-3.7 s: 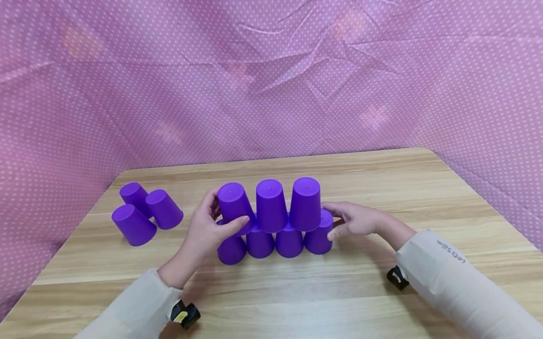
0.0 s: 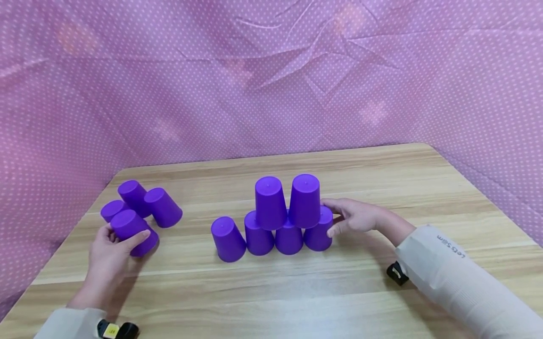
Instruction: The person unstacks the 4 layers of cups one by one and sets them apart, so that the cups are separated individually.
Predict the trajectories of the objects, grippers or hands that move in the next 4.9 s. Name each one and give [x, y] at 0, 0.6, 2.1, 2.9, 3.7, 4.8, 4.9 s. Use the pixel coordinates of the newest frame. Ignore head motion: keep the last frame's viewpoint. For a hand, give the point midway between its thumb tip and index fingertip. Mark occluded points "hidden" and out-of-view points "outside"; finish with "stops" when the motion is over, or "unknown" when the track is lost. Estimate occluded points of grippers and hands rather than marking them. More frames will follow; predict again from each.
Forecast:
left hand: [131, 223] [128, 226] [112, 206] [145, 192] [186, 192] [255, 198] [259, 198]

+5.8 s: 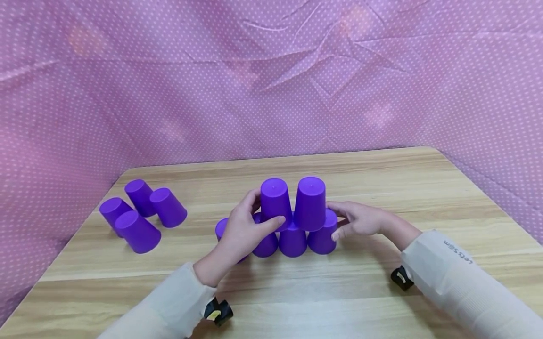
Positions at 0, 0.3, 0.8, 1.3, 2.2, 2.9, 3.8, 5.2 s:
purple plastic cup: [276, 204] [276, 204] [272, 203] [257, 199] [212, 194] [184, 200] [159, 215] [144, 231]
left hand: [274, 204] [273, 204] [269, 202] [255, 198] [211, 193] [183, 199] [158, 215] [137, 231]

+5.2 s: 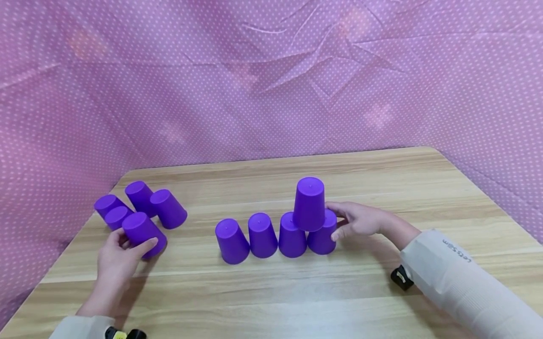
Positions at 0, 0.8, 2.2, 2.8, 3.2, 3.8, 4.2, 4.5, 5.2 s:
left hand: [137, 233] [141, 234] [133, 215] [149, 201] [174, 192] [216, 189] [241, 189] [263, 190] [298, 191]

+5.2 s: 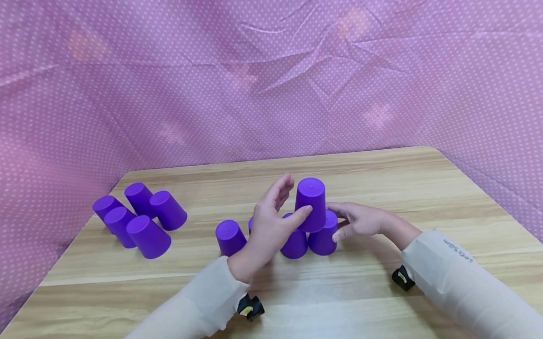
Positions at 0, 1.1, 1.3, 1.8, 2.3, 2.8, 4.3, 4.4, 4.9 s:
purple plastic cup: [311, 204] [308, 202] [305, 200] [295, 200] [279, 200] [258, 198] [195, 200] [190, 201] [159, 211]
left hand: [297, 190] [308, 194] [304, 194] [294, 195] [277, 195] [256, 192] [192, 194] [186, 195] [158, 207]

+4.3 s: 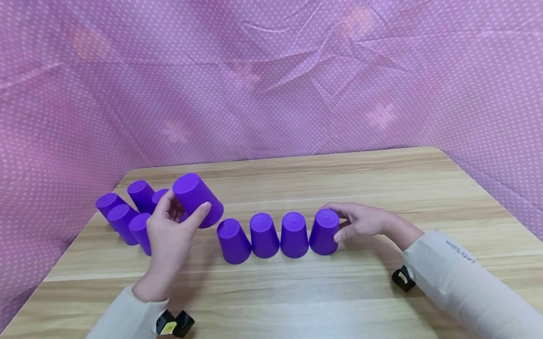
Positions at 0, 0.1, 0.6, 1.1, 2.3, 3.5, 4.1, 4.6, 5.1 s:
purple plastic cup: [198, 200] [193, 201] [161, 212] [119, 222] [111, 243] [126, 245] [129, 247] [130, 248] [136, 249]
left hand: [195, 194] [189, 195] [161, 207] [120, 217] [109, 236] [121, 238] [124, 239] [123, 236] [111, 221]

